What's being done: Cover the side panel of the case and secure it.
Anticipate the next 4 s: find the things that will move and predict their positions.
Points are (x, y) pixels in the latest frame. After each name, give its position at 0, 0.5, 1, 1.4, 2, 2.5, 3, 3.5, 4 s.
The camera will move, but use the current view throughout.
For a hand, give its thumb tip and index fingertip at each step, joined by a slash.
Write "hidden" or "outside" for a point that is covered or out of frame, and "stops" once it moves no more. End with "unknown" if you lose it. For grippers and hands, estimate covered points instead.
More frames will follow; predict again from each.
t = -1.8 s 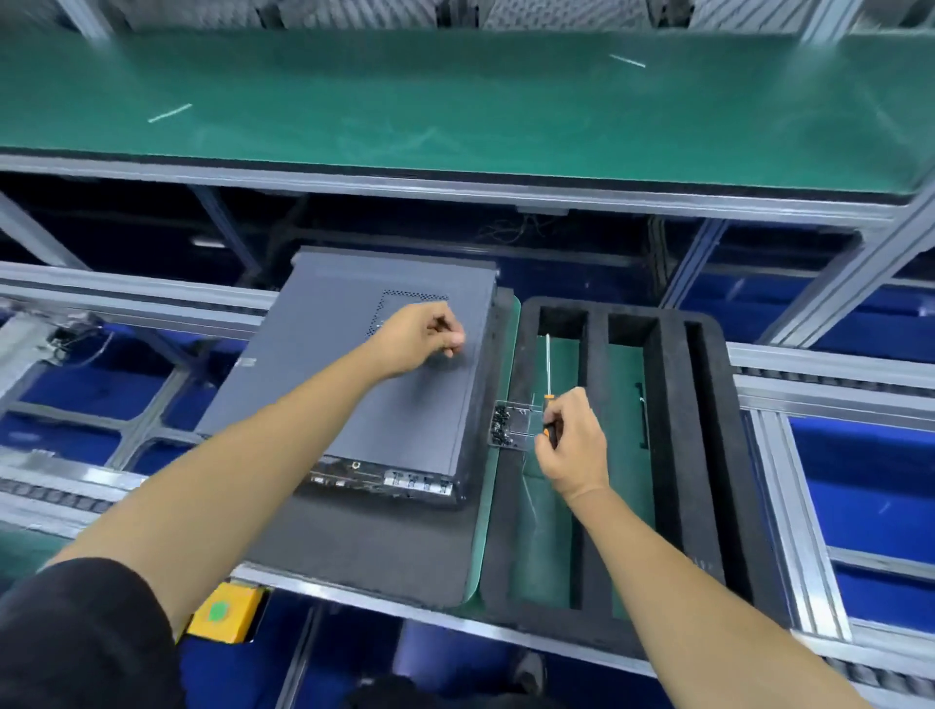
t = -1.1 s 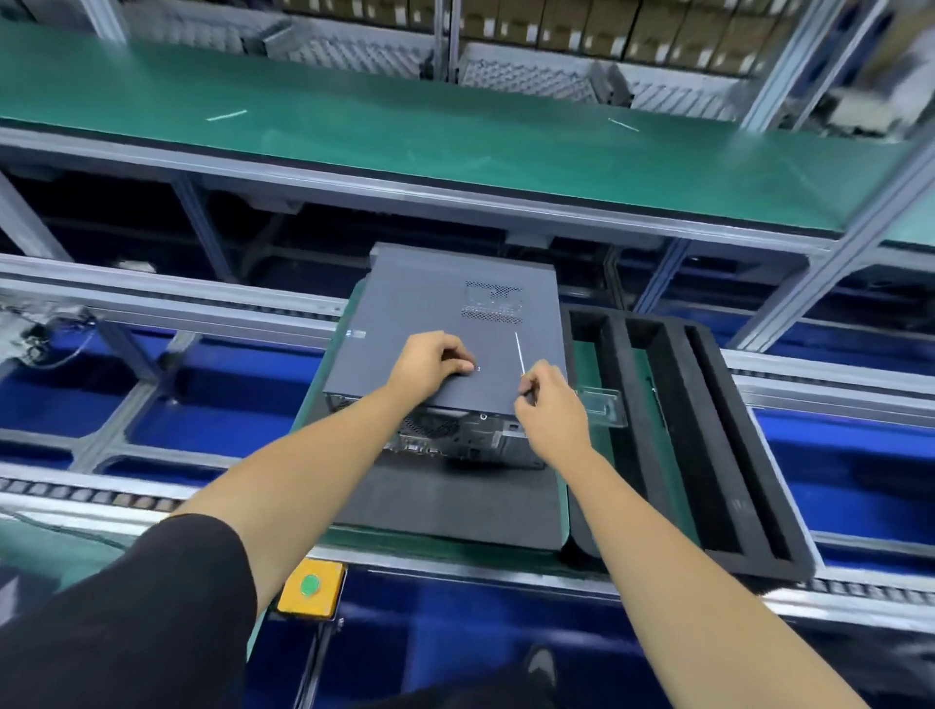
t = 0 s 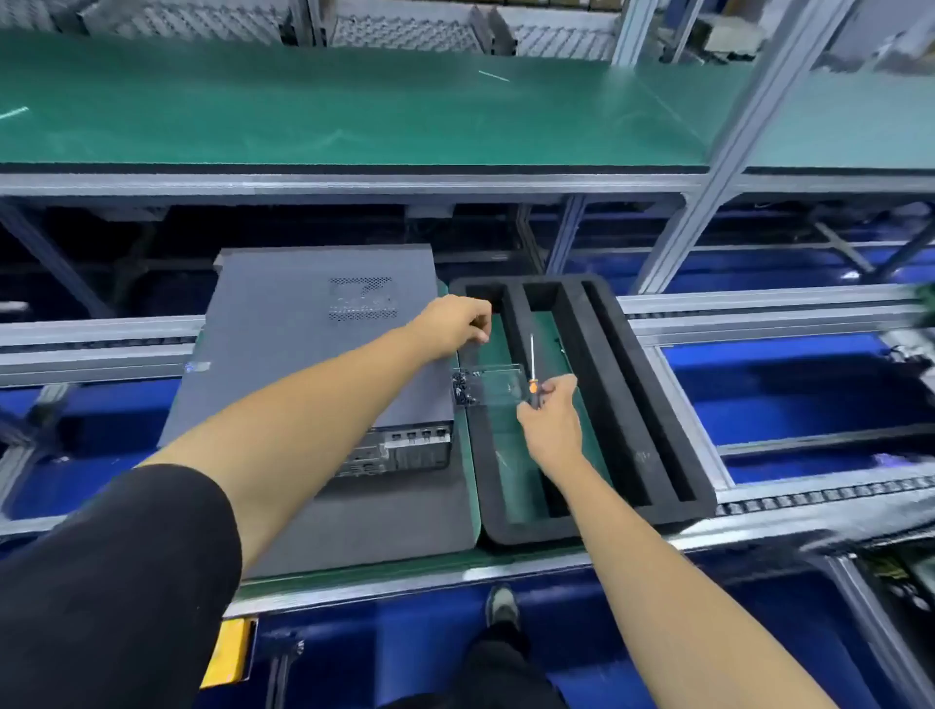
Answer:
orange and black screwdriver: (533, 387) (540, 356) (524, 361) (523, 367) (525, 363) (526, 362) (535, 357) (504, 331) (348, 383)
small silver screw: hidden hidden hidden hidden hidden hidden hidden (455, 290) (309, 327)
left hand: (481, 341)/(479, 338) (491, 365)/(479, 359) (461, 367)/(465, 367) (460, 370)/(465, 372) (464, 377)/(462, 373) (455, 362)/(453, 370) (454, 349)/(469, 350) (455, 293)/(451, 292) (299, 326)/(300, 327)
right hand: (526, 406)/(543, 396) (540, 367)/(545, 368) (525, 371)/(525, 369) (526, 373)/(522, 371) (523, 373)/(531, 374) (524, 371)/(532, 371) (536, 369)/(539, 366) (505, 346)/(510, 344) (348, 391)/(355, 404)

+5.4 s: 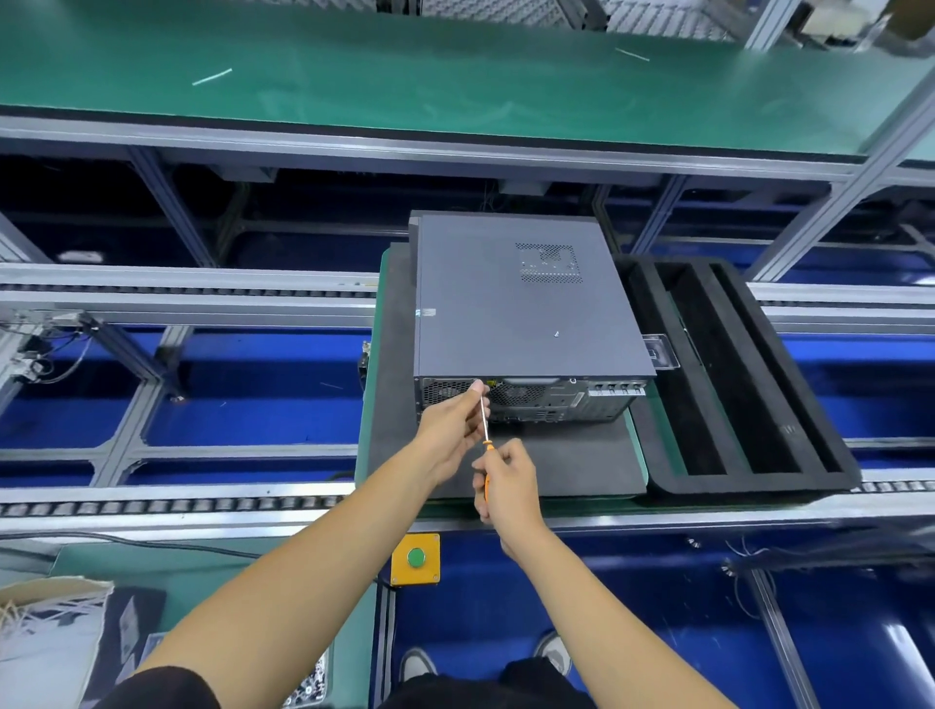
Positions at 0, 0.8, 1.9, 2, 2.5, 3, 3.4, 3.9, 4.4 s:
orange and black screwdriver: (488, 444) (494, 434) (507, 437) (507, 435) (507, 435) (503, 437) (501, 437) (498, 450) (495, 446)
small silver screw: (481, 387) (485, 382) (498, 380) (500, 379) (497, 381) (497, 381) (495, 381) (488, 388) (487, 384)
left hand: (480, 386)/(491, 393) (483, 380)/(493, 385) (497, 379)/(506, 389) (500, 377)/(508, 387) (494, 378)/(504, 392) stops
right hand: (485, 462)/(490, 469) (494, 444)/(498, 453) (506, 447)/(512, 458) (508, 447)/(514, 456) (509, 444)/(513, 456) (500, 451)/(503, 458) (496, 448)/(498, 455) (492, 459)/(502, 471) (489, 452)/(499, 465)

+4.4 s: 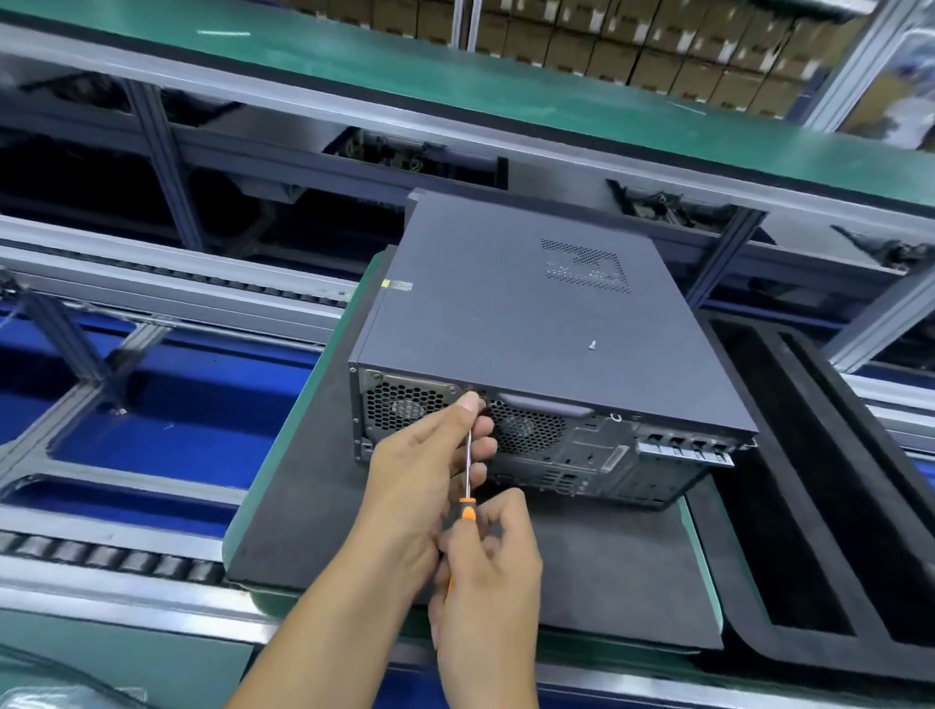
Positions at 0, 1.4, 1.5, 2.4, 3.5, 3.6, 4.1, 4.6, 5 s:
orange and black screwdriver: (467, 510) (471, 504) (472, 502) (466, 494) (462, 493) (465, 494) (462, 490) (468, 491) (470, 490)
left hand: (478, 396)/(493, 420) (465, 394)/(488, 406) (465, 393)/(488, 405) (484, 404)/(474, 407) (481, 403)/(428, 408) (470, 404)/(429, 411) (480, 405)/(420, 406) (487, 414)/(416, 406) (473, 423)/(417, 404)
right hand: (456, 521)/(470, 549) (458, 517)/(477, 528) (460, 514)/(476, 526) (443, 531)/(436, 547) (434, 530)/(427, 541) (444, 522)/(414, 536) (442, 518)/(429, 532) (432, 529)/(438, 546) (448, 513)/(416, 524)

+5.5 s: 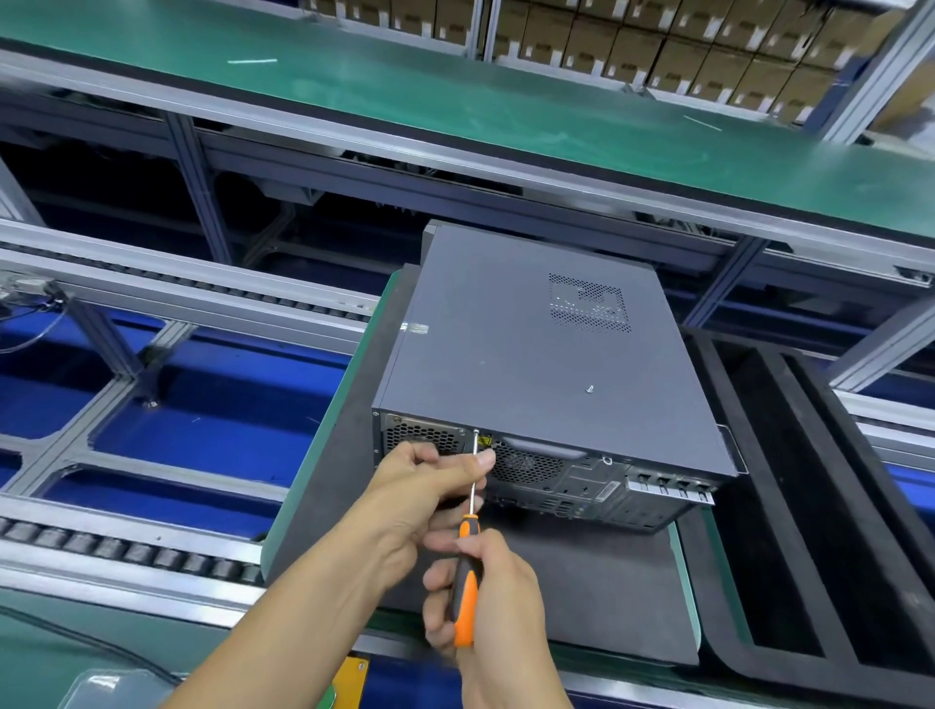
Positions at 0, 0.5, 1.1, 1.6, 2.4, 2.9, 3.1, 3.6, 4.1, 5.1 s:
orange and black screwdriver: (469, 526) (474, 525) (475, 530) (479, 529) (514, 515) (590, 479) (597, 473) (642, 472) (639, 473) (786, 593)
small silver screw: (590, 387) (590, 387) (590, 387) (590, 387) (590, 387) (590, 387) (590, 387) (592, 389) (639, 390) (718, 485)
small silver screw: (476, 431) (477, 432) (474, 433) (478, 434) (506, 380) (542, 387) (534, 389) hidden hidden (539, 380)
left hand: (490, 454)/(437, 449) (494, 450)/(446, 443) (471, 436)/(471, 440) (475, 434)/(449, 437) (500, 374)/(504, 366) (545, 390)/(537, 376) (534, 396)/(530, 375) (586, 399)/(590, 380) (632, 362)/(627, 362) (727, 466)/(718, 486)
right hand: (454, 545)/(415, 552) (446, 545)/(425, 557) (452, 557)/(437, 576) (458, 555)/(466, 571) (491, 546)/(507, 571) (571, 514)/(574, 515) (582, 503)/(580, 504) (623, 497)/(620, 498) (626, 500)/(620, 501) (778, 621)/(787, 641)

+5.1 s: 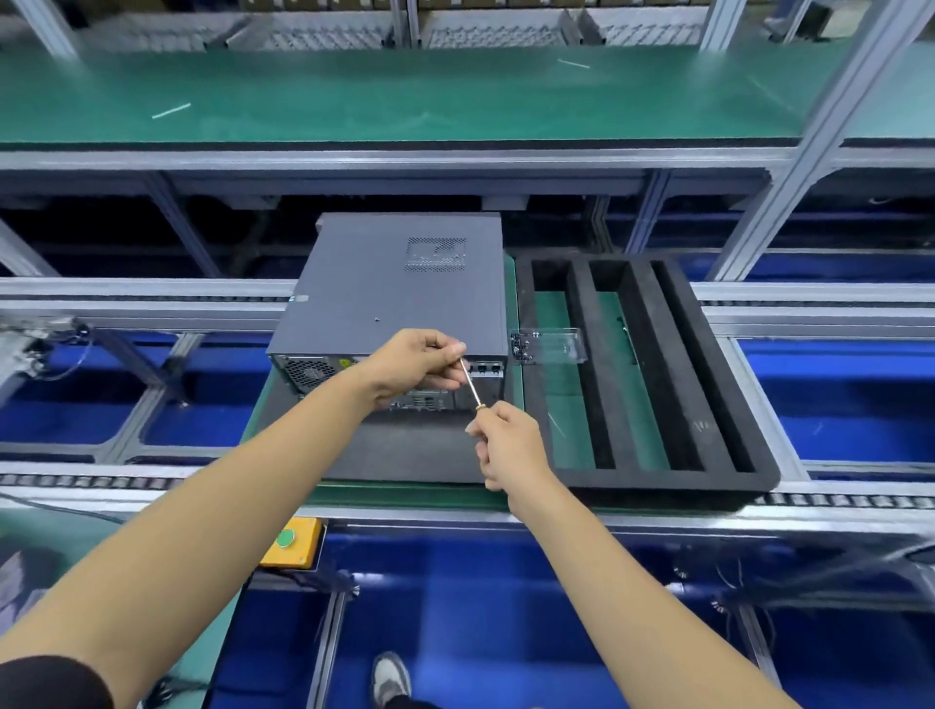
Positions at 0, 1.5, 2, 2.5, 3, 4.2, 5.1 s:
small silver screw: (462, 360) (484, 359) stops
left hand: (462, 347)/(460, 360) (485, 355)/(497, 370) (483, 360)/(496, 372) (491, 363)/(500, 374) (492, 371)/(494, 372) (488, 374)/(471, 371) (488, 385)/(454, 373)

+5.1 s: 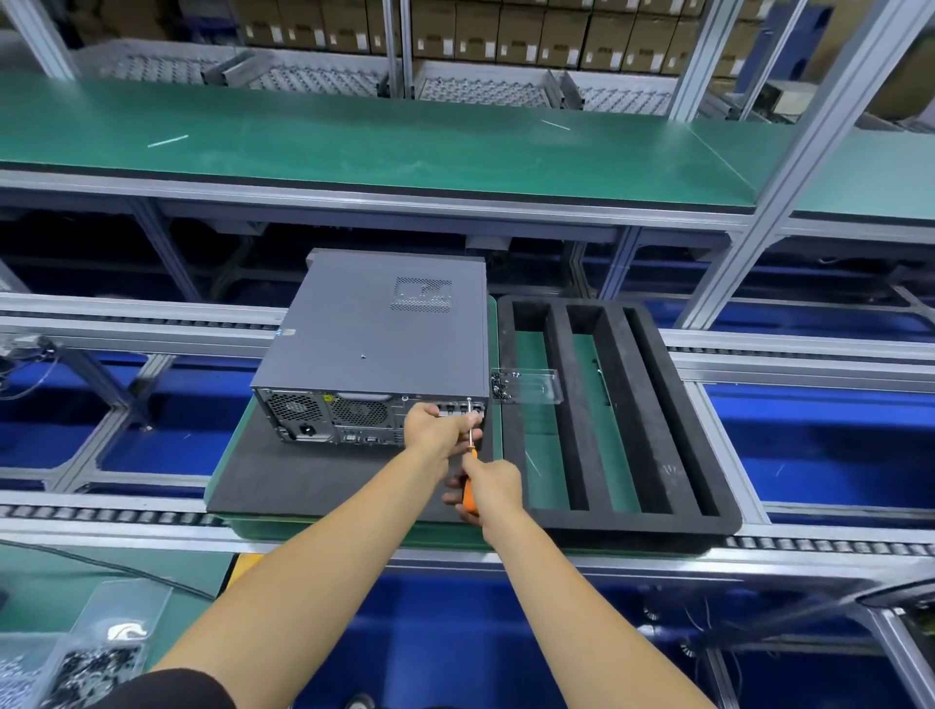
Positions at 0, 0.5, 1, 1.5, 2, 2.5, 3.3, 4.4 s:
orange and black screwdriver: (472, 453) (475, 451) (450, 348) (542, 326) (556, 362) (556, 365) (560, 356) (567, 354)
small silver screw: (362, 355) (362, 355) (360, 355) (473, 326) hidden hidden hidden hidden
left hand: (469, 425)/(436, 413) (452, 376)/(428, 380) (360, 364)/(360, 353) (472, 332)/(466, 328) (506, 363)/(517, 363) (518, 375)/(512, 373) (518, 376)/(512, 376) (510, 364)/(517, 360)
right hand: (462, 461)/(456, 476) (473, 469)/(466, 471) (453, 364)/(449, 367) (546, 338)/(543, 342) (561, 362)/(564, 372) (560, 366)/(564, 378) (562, 359)/(570, 368) (570, 356)/(576, 366)

